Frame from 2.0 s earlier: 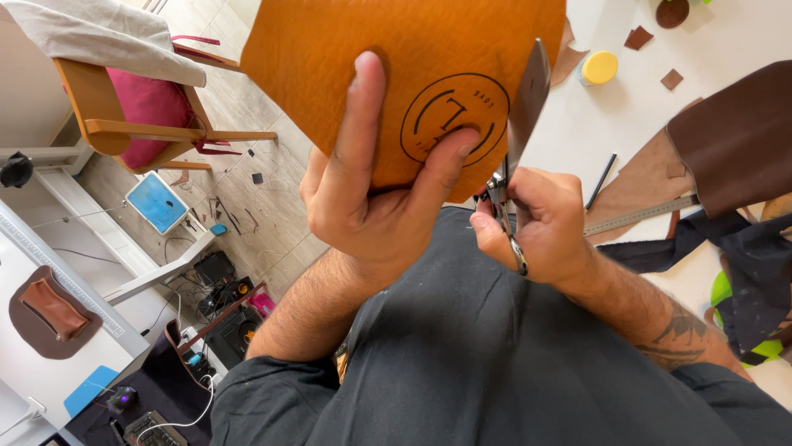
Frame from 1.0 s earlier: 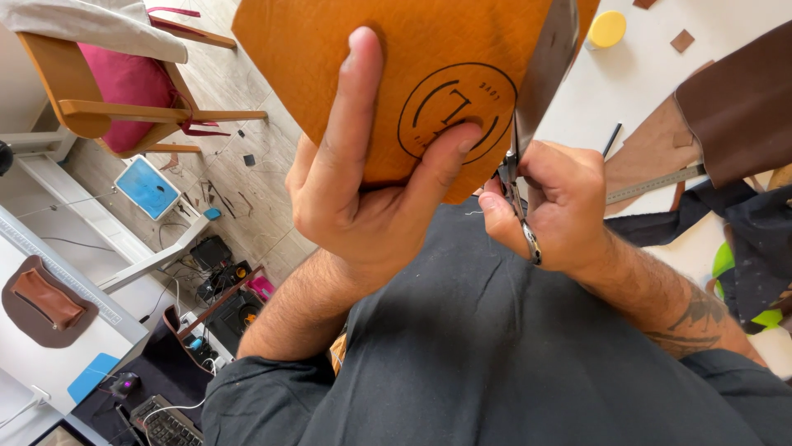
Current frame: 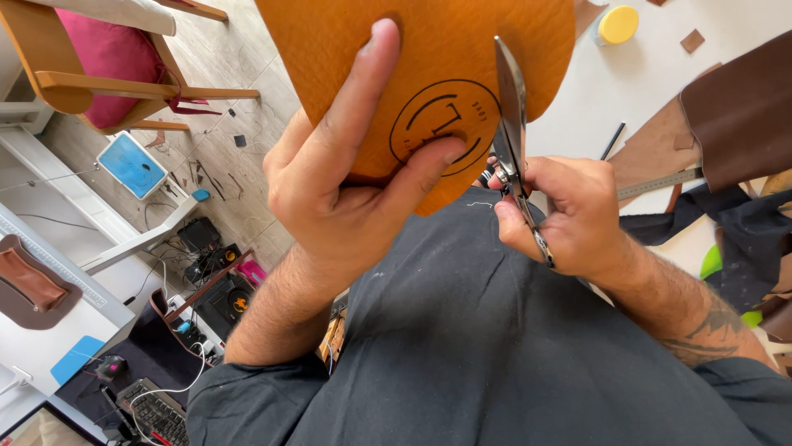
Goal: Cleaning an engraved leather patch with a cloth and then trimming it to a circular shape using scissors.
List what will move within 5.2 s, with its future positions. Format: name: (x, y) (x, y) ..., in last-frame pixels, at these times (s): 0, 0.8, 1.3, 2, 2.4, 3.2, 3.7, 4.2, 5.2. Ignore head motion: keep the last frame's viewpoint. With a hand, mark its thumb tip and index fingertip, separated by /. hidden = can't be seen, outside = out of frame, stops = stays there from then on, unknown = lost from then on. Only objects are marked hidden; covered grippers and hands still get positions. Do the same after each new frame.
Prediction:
orange engraved leather patch: (433, 99) (438, 83) (441, 88) (444, 106) (443, 118) (453, 159) (458, 168) (459, 173) (477, 47)
large metal scissors: (511, 167) (516, 163) (513, 152) (517, 168) (521, 184) (523, 208) (524, 209) (525, 218) (508, 139)
left hand: (460, 129)/(376, 51) (465, 124)/(396, 21) (471, 121)/(417, 23) (467, 146)/(421, 33) (456, 164)/(432, 50) (465, 211)/(458, 59) (476, 217)/(465, 66) (467, 222)/(471, 71) (484, 114)/(375, 40)
right hand: (504, 201)/(500, 183) (514, 198)/(505, 181) (511, 189)/(501, 168) (517, 195)/(510, 183) (519, 208)/(515, 198) (518, 236)/(512, 218) (522, 235)/(515, 220) (528, 241)/(524, 224) (490, 188)/(489, 177)

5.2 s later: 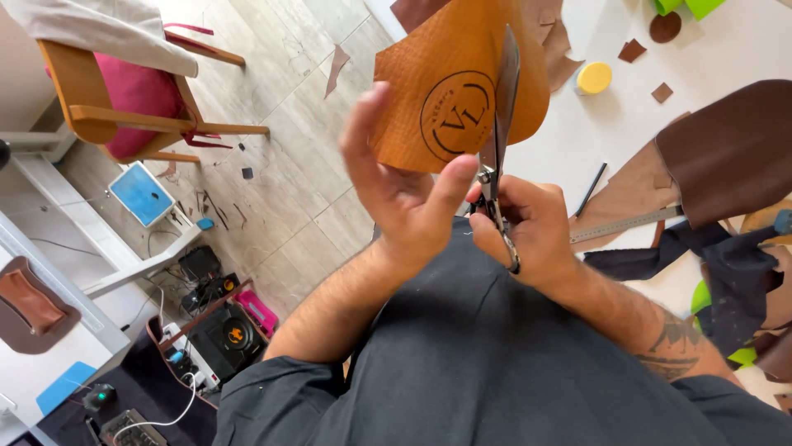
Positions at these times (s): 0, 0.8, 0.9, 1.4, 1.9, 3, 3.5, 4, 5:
orange engraved leather patch: (458, 99) (493, 115) (490, 116) (470, 125) (460, 138) (459, 122) (478, 117) (481, 126) (469, 140)
large metal scissors: (491, 173) (516, 186) (514, 187) (505, 196) (505, 208) (500, 203) (507, 194) (514, 192) (512, 204)
left hand: (465, 151)/(376, 92) (508, 134)/(460, 85) (506, 139)/(457, 87) (486, 147)/(438, 94) (481, 165)/(437, 108) (454, 148)/(392, 96) (491, 133)/(471, 96) (497, 142)/(476, 105) (482, 152)/(467, 107)
right hand: (477, 216)/(476, 206) (495, 220)/(493, 205) (496, 222)/(494, 207) (495, 228)/(490, 211) (496, 239)/(492, 222) (488, 236)/(489, 227) (496, 227)/(490, 212) (504, 222)/(496, 206) (512, 233)/(509, 222)

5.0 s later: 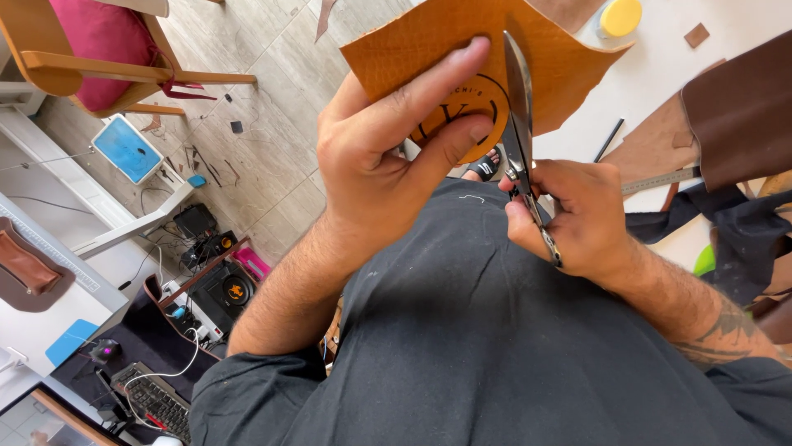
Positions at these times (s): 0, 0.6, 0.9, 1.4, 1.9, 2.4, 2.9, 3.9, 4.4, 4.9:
orange engraved leather patch: (470, 97) (470, 92) (476, 71) (477, 77) (470, 85) (466, 97) (463, 97) (459, 84) (477, 67) (492, 75)
large metal scissors: (519, 171) (514, 173) (506, 173) (511, 157) (509, 160) (509, 168) (509, 165) (510, 169) (511, 162) (519, 150)
left hand: (486, 112)/(469, 53) (465, 104)/(353, 22) (480, 86)/(456, 78) (494, 94)/(484, 74) (487, 103)/(478, 74) (479, 106)/(471, 77) (478, 105)/(469, 71) (460, 95)/(381, 13) (493, 60)/(472, 107) (512, 72)/(486, 116)
right hand: (516, 204)/(513, 192) (503, 206)/(500, 193) (494, 209)/(491, 194) (499, 193)/(502, 188) (503, 195)/(496, 177) (504, 200)/(498, 183) (501, 198)/(492, 176) (500, 205)/(495, 192) (493, 200)/(491, 183) (503, 190)/(504, 177)

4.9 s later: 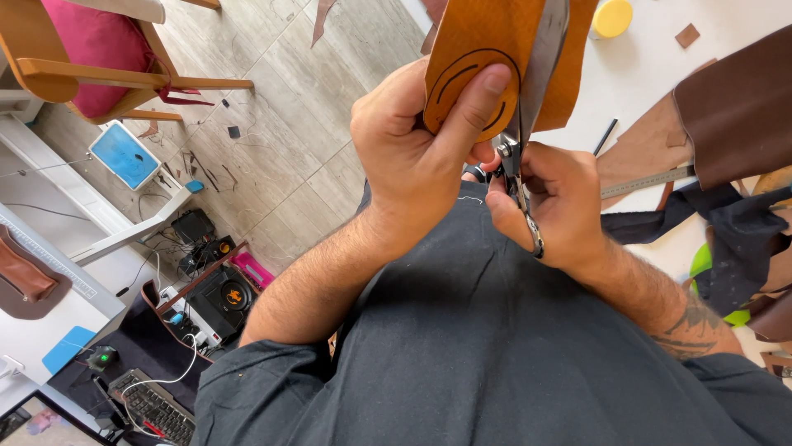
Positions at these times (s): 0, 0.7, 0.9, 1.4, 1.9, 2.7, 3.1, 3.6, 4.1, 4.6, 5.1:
orange engraved leather patch: (478, 77) (459, 95) (455, 98) (452, 101) (468, 86) (463, 83) (461, 79) (461, 79) (461, 70) (482, 64) (476, 67)
large metal scissors: (510, 151) (505, 172) (508, 177) (507, 183) (505, 174) (503, 157) (504, 157) (513, 158) (515, 153) (522, 139) (523, 143)
left hand: (497, 74)/(473, 117) (472, 88)/(451, 129) (471, 96)/(452, 131) (469, 103)/(445, 140) (474, 80)/(449, 123) (475, 77)/(434, 127) (474, 77)/(453, 115) (476, 73)/(452, 114) (474, 61)/(441, 109) (495, 47)/(491, 68) (491, 50)/(484, 76)
right hand: (495, 190)/(496, 177) (494, 203)/(492, 190) (497, 208)/(503, 201) (504, 213)/(499, 201) (493, 208)/(493, 197) (495, 189)/(486, 169) (499, 188)/(491, 173) (507, 190)/(502, 173) (512, 187)/(504, 173) (515, 177)/(506, 158) (517, 176)/(509, 161)

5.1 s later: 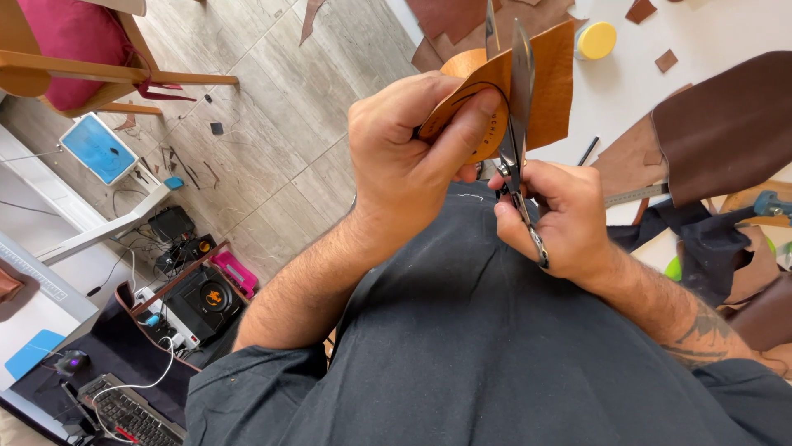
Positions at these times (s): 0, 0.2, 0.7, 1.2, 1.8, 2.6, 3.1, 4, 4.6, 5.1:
orange engraved leather patch: (470, 109) (464, 111) (449, 121) (440, 127) (433, 136) (414, 150) (436, 116) (440, 144) (438, 146) (429, 142)
large metal scissors: (511, 171) (509, 174) (504, 178) (498, 181) (495, 177) (487, 195) (488, 182) (490, 188) (494, 199) (487, 194)
left hand: (486, 94)/(479, 117) (477, 99)/(472, 119) (466, 106)/(442, 144) (460, 113)/(435, 149) (456, 122)/(429, 159) (437, 144)/(438, 156) (456, 108)/(450, 155) (468, 134)/(452, 184) (463, 138)/(448, 181) (453, 128)/(452, 147)
right hand: (505, 202)/(497, 187) (503, 205)/(496, 190) (502, 210)/(495, 197) (497, 214)/(491, 203) (491, 211)/(487, 199) (488, 224)/(483, 216) (472, 217)/(472, 206) (481, 220)/(475, 202) (486, 226)/(482, 214) (479, 222)/(475, 209)

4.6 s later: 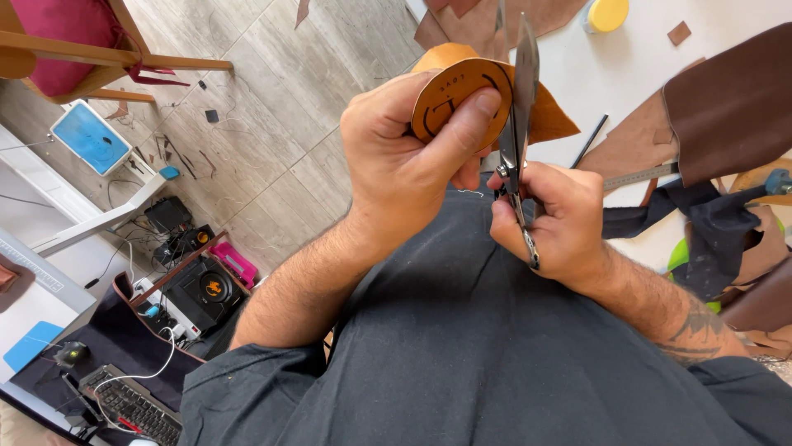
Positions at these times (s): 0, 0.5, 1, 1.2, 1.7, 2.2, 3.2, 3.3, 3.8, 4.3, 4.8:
orange engraved leather patch: (460, 102) (450, 99) (449, 109) (447, 113) (443, 119) (443, 118) (438, 106) (437, 105) (429, 101) (450, 77) (606, 75)
large metal scissors: (510, 171) (502, 166) (498, 159) (497, 166) (497, 171) (498, 164) (499, 156) (500, 157) (500, 158) (512, 156) (591, 157)
left hand: (490, 91)/(470, 143) (478, 80)/(474, 104) (475, 91)/(467, 117) (474, 94)/(468, 121) (470, 98)/(467, 121) (469, 100)/(460, 131) (468, 87)/(442, 131) (468, 85)/(443, 128) (461, 84)/(426, 128) (483, 56)/(476, 81) (650, 59)/(596, 96)
right hand: (501, 200)/(497, 187) (494, 196)/(490, 182) (486, 192)/(483, 175) (486, 194)/(485, 181) (485, 203)/(482, 187) (485, 199)/(482, 184) (490, 190)/(487, 174) (492, 189)/(487, 174) (498, 189)/(491, 176) (504, 186)/(501, 174) (576, 187)/(572, 174)

